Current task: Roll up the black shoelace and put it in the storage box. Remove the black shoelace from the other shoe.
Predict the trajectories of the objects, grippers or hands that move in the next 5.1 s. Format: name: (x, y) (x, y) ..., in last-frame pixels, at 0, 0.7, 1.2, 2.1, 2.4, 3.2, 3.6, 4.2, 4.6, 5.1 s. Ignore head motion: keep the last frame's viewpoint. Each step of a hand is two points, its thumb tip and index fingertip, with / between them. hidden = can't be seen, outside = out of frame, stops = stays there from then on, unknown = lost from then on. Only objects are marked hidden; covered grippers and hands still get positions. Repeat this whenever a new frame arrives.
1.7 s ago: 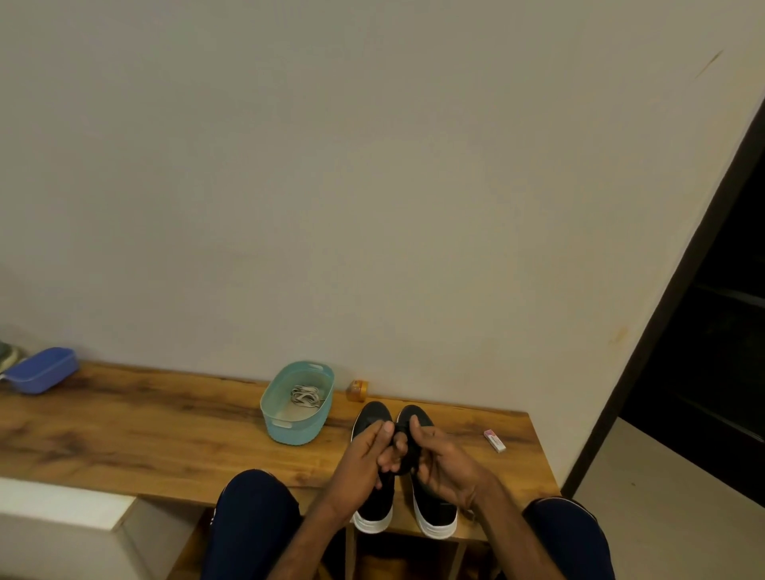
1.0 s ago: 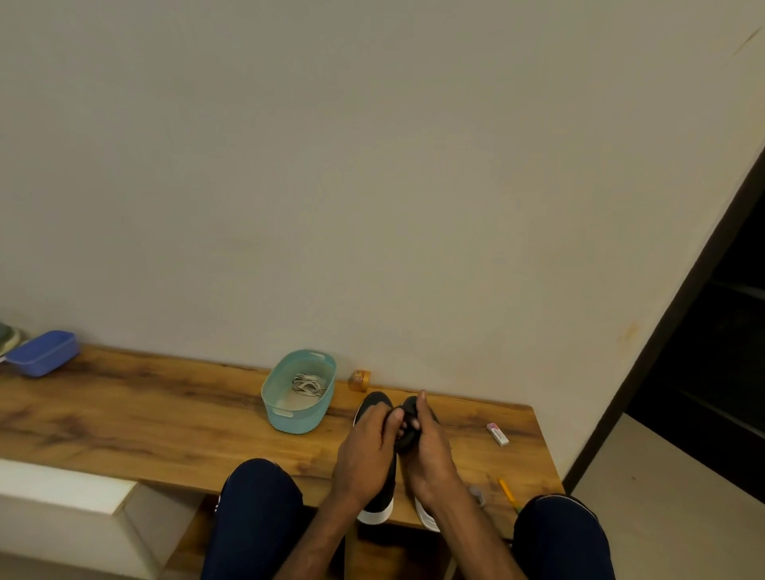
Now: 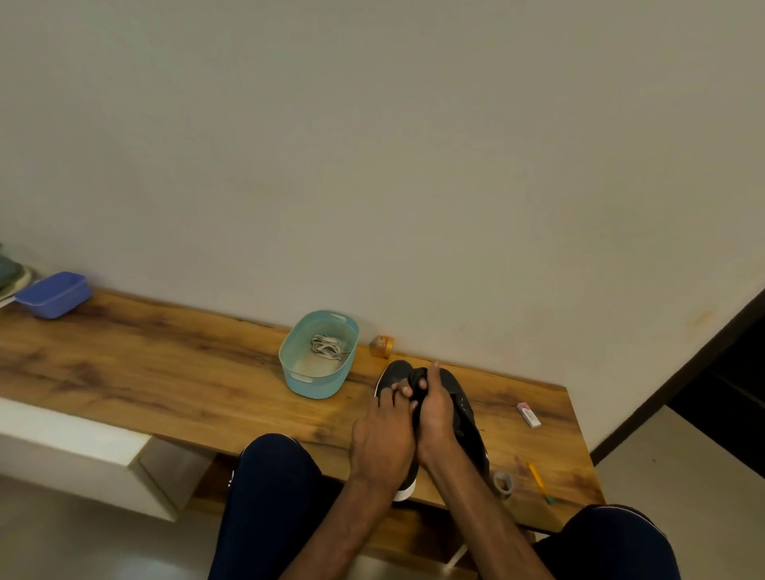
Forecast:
black shoelace: (417, 385) (361, 339) (306, 363) (293, 368) (296, 368) (303, 371) stops
black shoelace: hidden hidden hidden (403, 397) (403, 397) (403, 397) (403, 397) (403, 397) (403, 397) (402, 413)
black sneaker with white sole: (394, 375) (394, 375) (394, 375) (394, 375) (394, 375) (394, 375) (394, 375) (428, 408) (434, 426) (440, 429)
left hand: (410, 400)/(403, 380) (357, 351)/(358, 347) (290, 394)/(289, 358) (307, 405)/(297, 364) (304, 406)/(296, 364) (302, 408)/(301, 366) (363, 403)/(356, 375) (400, 445)/(386, 413) (402, 459)/(388, 423) (387, 401)/(385, 409)
right hand: (433, 359)/(417, 390) (364, 332)/(352, 339) (307, 365)/(309, 366) (301, 371)/(303, 362) (304, 377)/(307, 365) (315, 360)/(307, 351) (412, 386)/(409, 372) (465, 438)/(466, 410) (465, 428)/(468, 399) (419, 434)/(418, 426)

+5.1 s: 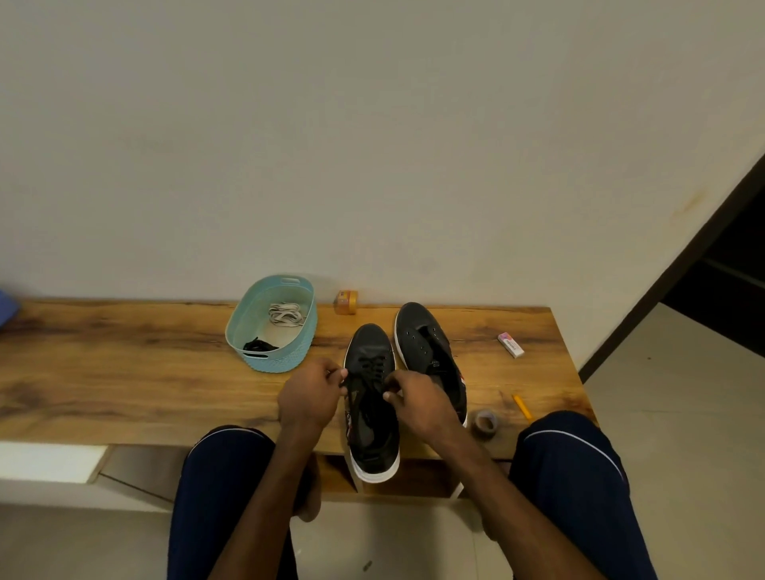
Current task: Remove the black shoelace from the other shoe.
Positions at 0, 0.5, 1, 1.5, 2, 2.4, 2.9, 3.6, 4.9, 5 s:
black shoelace: (369, 372) (360, 373) (365, 372) (365, 369) (365, 370) (364, 367) (407, 344) (372, 369) (382, 365) (383, 359)
left hand: (342, 366)/(341, 375) (339, 370)/(337, 358) (354, 382)/(349, 386) (352, 367)/(352, 354) (339, 374)/(338, 364) (365, 397)/(360, 386) (366, 391)/(363, 375) (366, 388)/(369, 380) (369, 380)/(372, 375) (373, 380)/(376, 376)
right hand: (384, 393)/(384, 384) (371, 396)/(370, 374) (386, 382)/(386, 386) (362, 378)/(364, 362) (365, 394)/(369, 370) (373, 374)/(373, 375) (451, 312)/(446, 311) (374, 378)/(378, 391) (388, 351)/(387, 356) (397, 340)/(395, 332)

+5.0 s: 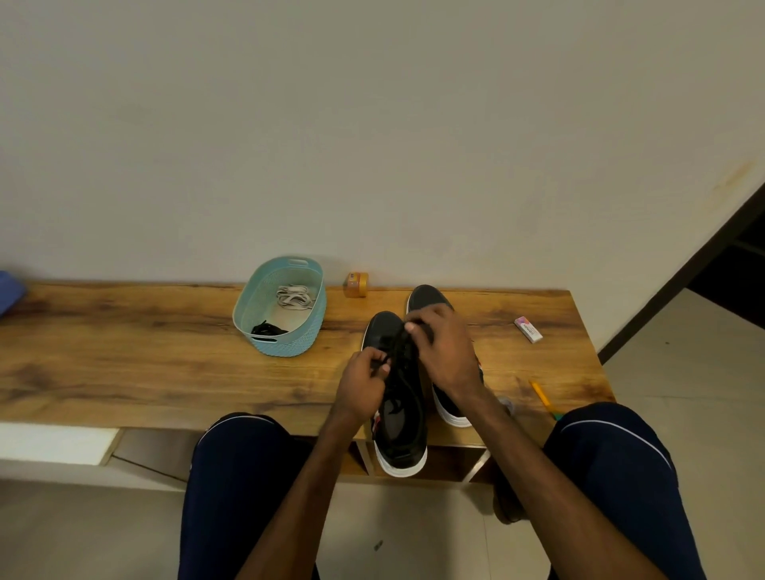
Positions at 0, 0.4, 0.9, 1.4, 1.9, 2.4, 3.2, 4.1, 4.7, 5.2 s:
black shoelace: (396, 343) (393, 339) (399, 341) (406, 331) (388, 351) (384, 355) (384, 359) (380, 361) (384, 358) (377, 361)
black sneaker with white sole: (396, 393) (396, 394) (396, 393) (394, 393) (396, 394) (382, 391) (382, 391) (378, 389) (384, 389) (387, 390)
left hand: (385, 365)/(389, 361) (387, 362)/(393, 357) (387, 356)/(391, 356) (380, 355)/(387, 356) (376, 359)/(376, 348) (330, 313)/(339, 321) (296, 324)/(285, 314) (356, 378)/(340, 355) (374, 370)/(372, 344) (351, 370)/(352, 361)
right hand: (411, 325)/(409, 316) (391, 350)/(393, 337) (412, 327)/(411, 321) (467, 308)/(476, 295) (393, 354)/(394, 343) (477, 291)/(463, 287) (486, 319)/(498, 304) (403, 378)/(413, 388) (398, 378)/(408, 383) (400, 376)/(406, 382)

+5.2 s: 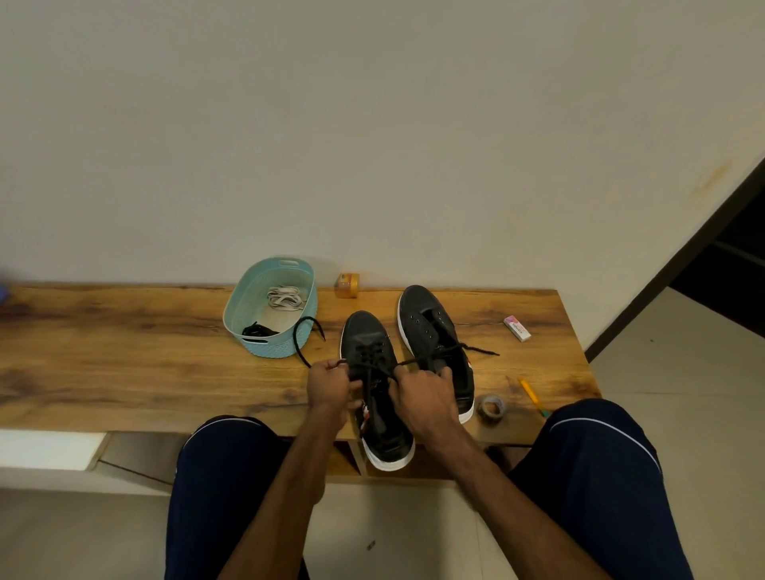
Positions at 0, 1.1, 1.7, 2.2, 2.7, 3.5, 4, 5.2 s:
black shoelace: (368, 361) (380, 364) (379, 365) (341, 370) (367, 358) stops
left hand: (342, 370)/(343, 362) (366, 359)/(365, 360) (379, 369)/(375, 350) (297, 344)/(287, 347) (377, 383)/(356, 361) (367, 388)/(326, 368) (369, 393)/(324, 373) (370, 396)/(327, 369)
right hand: (391, 376)/(397, 382) (393, 377)/(398, 358) (395, 378)/(400, 360) (398, 375)/(404, 356) (385, 384)/(376, 353) (368, 382)/(366, 379) (370, 383)/(372, 374) (369, 384)/(370, 381)

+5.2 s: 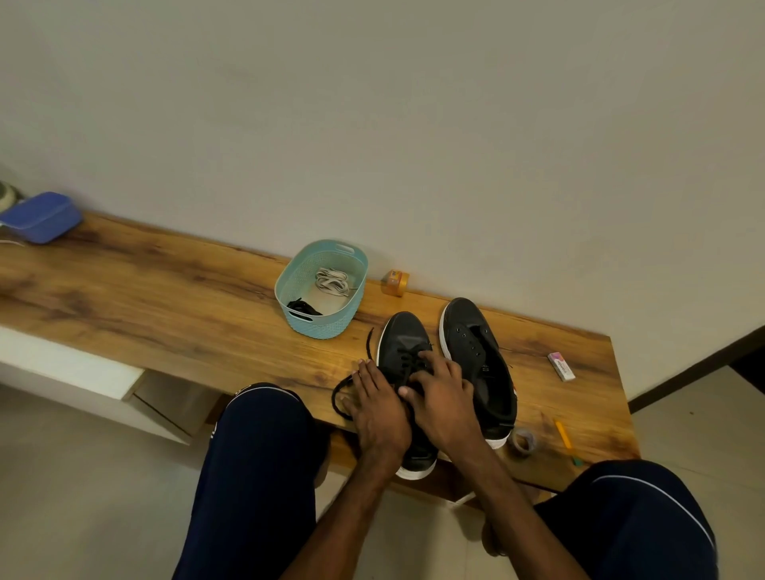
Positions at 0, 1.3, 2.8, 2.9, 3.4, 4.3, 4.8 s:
black shoelace: (409, 360) (424, 365) (426, 371) (424, 369) (409, 365) (423, 363) (410, 360)
left hand: (401, 398)/(365, 361) (405, 386)/(366, 363) (412, 361)/(411, 360) (410, 363)/(411, 356) (384, 363)/(386, 357) (404, 373)/(411, 357) (379, 352)/(380, 350)
right hand: (406, 386)/(406, 383) (489, 350)/(485, 346) (426, 397)/(441, 392) (424, 399)/(439, 390) (425, 405)/(440, 370) (419, 405)/(439, 370) (425, 407)/(443, 361)

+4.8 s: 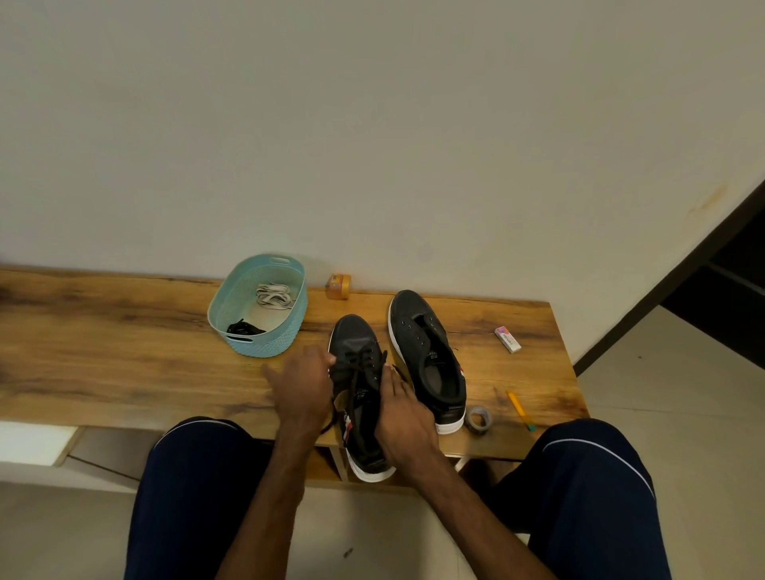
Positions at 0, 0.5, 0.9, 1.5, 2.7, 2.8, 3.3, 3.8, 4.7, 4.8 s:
black shoelace: (356, 362) (366, 366) (363, 367) (363, 368) (324, 376) (330, 382) (345, 365) (352, 369) (370, 366) (361, 361)
left hand: (322, 360)/(324, 358) (359, 366)/(358, 360) (351, 377)/(351, 369) (348, 370)/(349, 362) (302, 339)/(295, 332) (325, 360)/(317, 331) (350, 399)/(340, 365) (355, 399)/(357, 364) (355, 408)/(355, 368) (355, 408)/(354, 368)
right hand: (378, 406)/(389, 357) (376, 403)/(387, 360) (376, 400)/(390, 360) (380, 403)/(386, 383) (378, 400)/(386, 376) (368, 395)/(377, 367) (357, 389)/(355, 358) (357, 387)/(353, 371) (388, 350)/(384, 348) (371, 359)/(367, 352)

